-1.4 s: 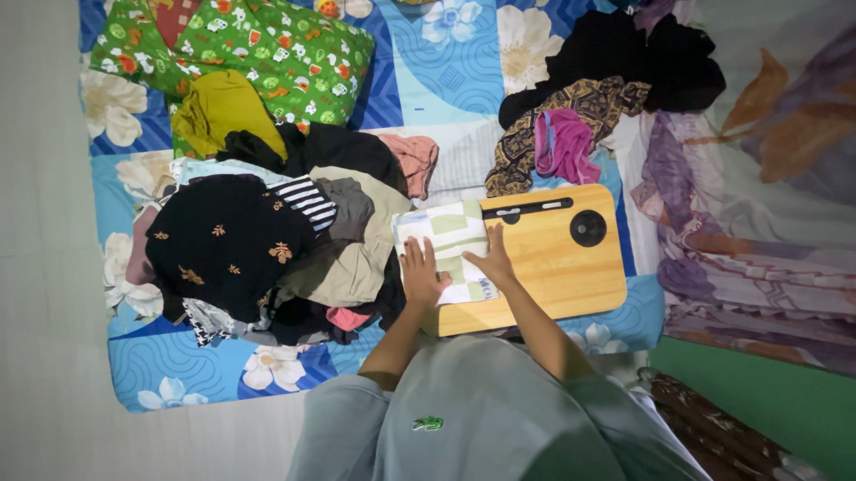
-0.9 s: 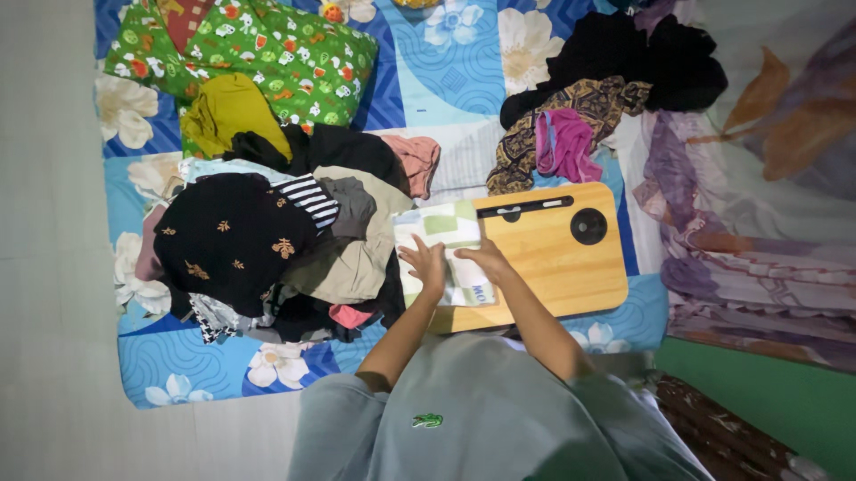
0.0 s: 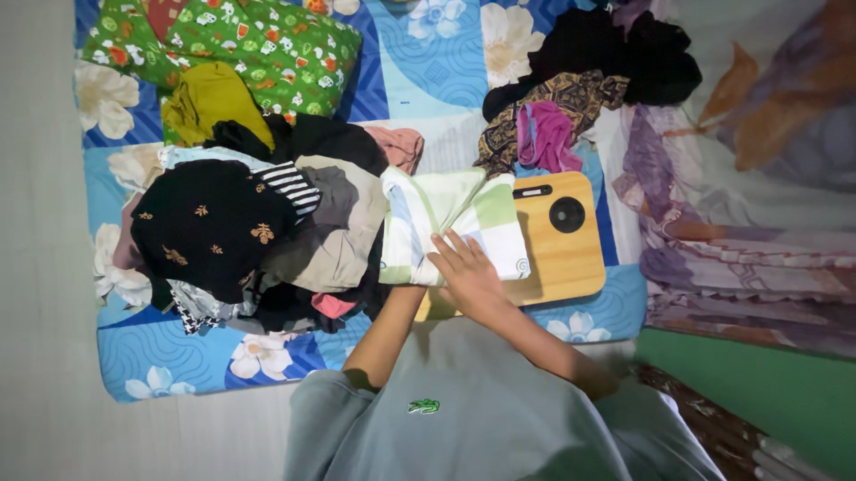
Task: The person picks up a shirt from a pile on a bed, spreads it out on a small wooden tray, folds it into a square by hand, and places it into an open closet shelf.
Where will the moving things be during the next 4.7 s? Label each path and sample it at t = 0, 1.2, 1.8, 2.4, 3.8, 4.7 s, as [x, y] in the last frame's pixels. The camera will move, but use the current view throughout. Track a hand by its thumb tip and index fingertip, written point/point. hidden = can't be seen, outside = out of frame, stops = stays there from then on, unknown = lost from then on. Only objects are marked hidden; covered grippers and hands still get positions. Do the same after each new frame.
white shirt with green and blue checks: [452, 227] [491, 239] [520, 257] [524, 269] [512, 286] [509, 288]
left hand: [406, 218]/[415, 198] [435, 231]/[455, 216] [428, 215]/[479, 214] [446, 247]/[477, 238] [445, 262]/[466, 247] [446, 262]/[472, 250]
right hand: [445, 288]/[431, 255] [540, 233]/[506, 221] [570, 265]/[533, 246] [585, 269]/[546, 246] [596, 277]/[571, 261] [587, 278]/[561, 264]

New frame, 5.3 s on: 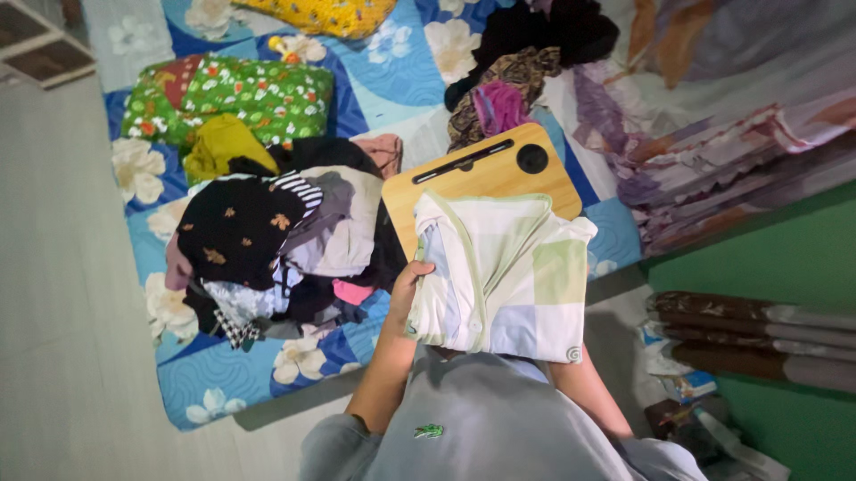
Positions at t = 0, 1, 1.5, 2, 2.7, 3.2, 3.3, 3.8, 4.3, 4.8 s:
white shirt with green and blue checks: [499, 278] [531, 311] [578, 333] [632, 376] [695, 420] [735, 459] [746, 469] outside outside outside
left hand: [430, 269]/[453, 253] [462, 286]/[487, 275] [514, 300]/[540, 293] [577, 321]/[605, 317] [648, 356]/[678, 361] [703, 384]/[730, 389] [714, 391]/[742, 401] [795, 424]/[829, 442] [850, 466]/outside outside
right hand: [564, 251]/[536, 245] [602, 294]/[572, 283] [646, 337]/[613, 320] [708, 405]/[676, 377] [767, 476]/[735, 440] outside outside outside outside outside

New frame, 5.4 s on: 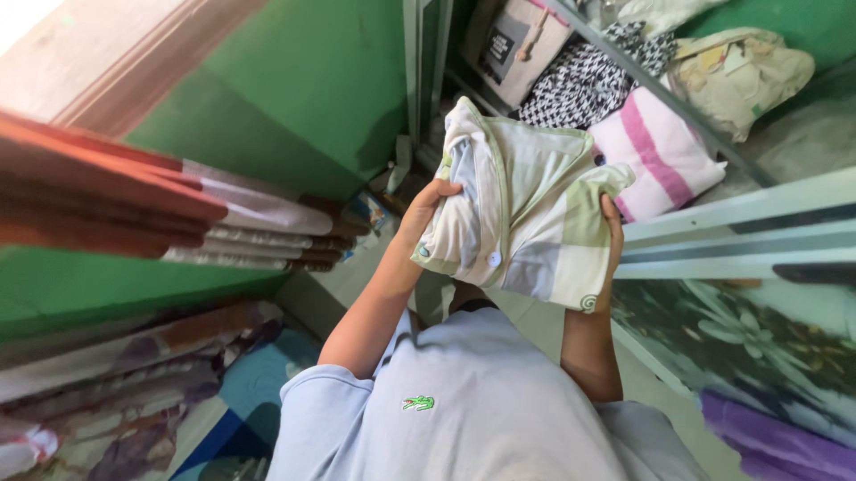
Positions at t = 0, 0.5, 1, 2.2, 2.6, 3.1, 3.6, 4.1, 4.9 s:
white shirt with green and blue checks: [519, 207] [555, 175] [590, 145] [665, 22] outside outside outside stops
left hand: [456, 189]/[479, 170] [490, 153]/[520, 139] [526, 117]/[560, 112] [597, 36]/[606, 28] outside outside outside outside outside
right hand: [607, 198]/[589, 185] [638, 173]/[623, 162] [663, 146]/[649, 134] [716, 44]/[699, 33] [666, 39]/[646, 37] [619, 26]/[646, 0] [606, 13]/outside [594, 10]/outside outside

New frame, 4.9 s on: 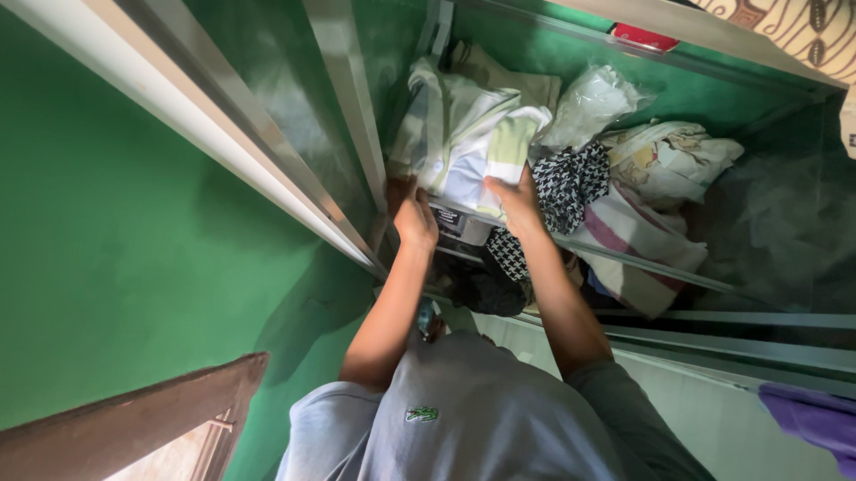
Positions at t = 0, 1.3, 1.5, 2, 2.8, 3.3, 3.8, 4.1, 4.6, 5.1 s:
white shirt with green and blue checks: [471, 142] [470, 127] [487, 194] stops
left hand: [414, 182]/[399, 170] [457, 179]/[438, 142] [453, 179]/[434, 143] [452, 200]/[422, 165] [454, 255]/[421, 220] [461, 307]/[424, 277] [492, 361]/[451, 334] [502, 361]/[459, 336] [471, 350]/[426, 335] [404, 387]/[359, 383]
right hand: [485, 182]/[503, 155] [455, 211]/[464, 161] [452, 209]/[462, 160] [453, 222]/[472, 174] [456, 261]/[477, 218] [464, 313]/[479, 267] [491, 366]/[504, 320] [506, 360]/[521, 314] [477, 347]/[477, 304] [414, 384]/[399, 345]

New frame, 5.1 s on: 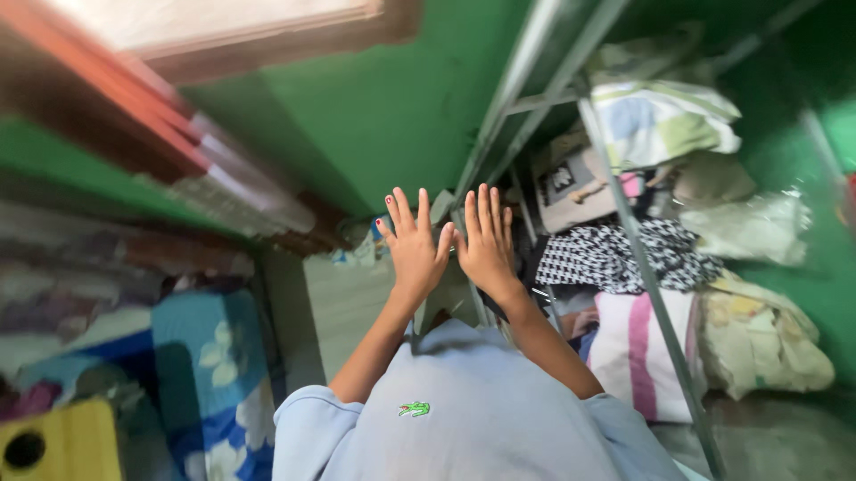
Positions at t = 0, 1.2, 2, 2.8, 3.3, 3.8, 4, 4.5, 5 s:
left hand: [449, 226]/[420, 193] [239, 297]/[189, 294] [148, 375]/[91, 394] [111, 415]/[57, 448] [100, 427]/[49, 464] [84, 445]/outside [75, 462]/outside outside outside
right hand: [455, 232]/[471, 194] [250, 295]/[230, 258] [167, 368]/[124, 344] [120, 410]/[71, 399] [113, 418]/[61, 415] [97, 436]/[41, 439] [89, 454]/[28, 462] outside outside

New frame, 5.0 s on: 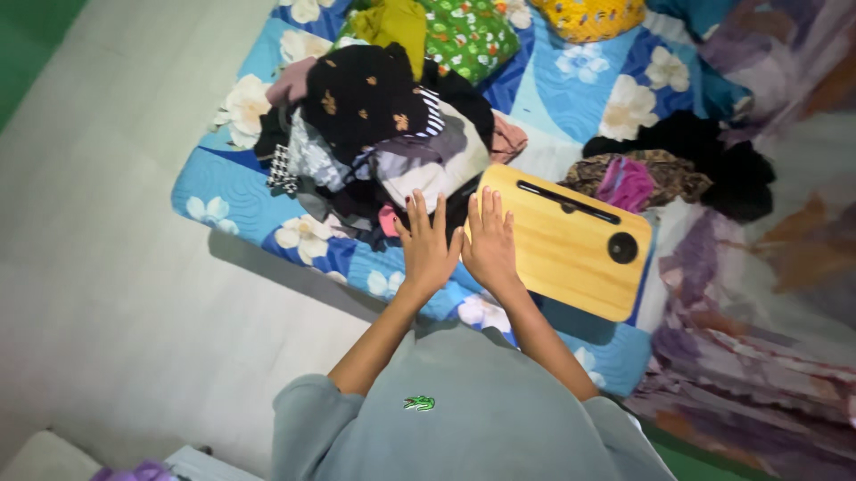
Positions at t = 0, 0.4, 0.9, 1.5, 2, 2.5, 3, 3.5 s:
black garment with orange leaf print: [364, 96] [364, 96] [364, 96] [364, 96] [364, 96] [373, 103] [393, 99] [392, 118]
left hand: [460, 231]/[438, 196] [441, 201]/[419, 166] [428, 178]/[418, 145] [412, 167]/[400, 135] [386, 158]/[379, 122] [377, 141]/[378, 126] [391, 126]/[388, 117] [418, 147]/[420, 136]
right hand: [463, 233]/[475, 196] [441, 203]/[454, 168] [430, 182]/[446, 151] [424, 174]/[440, 143] [428, 173]/[443, 142] [418, 173]/[432, 141] [406, 149]/[419, 144] [427, 137]/[421, 141]

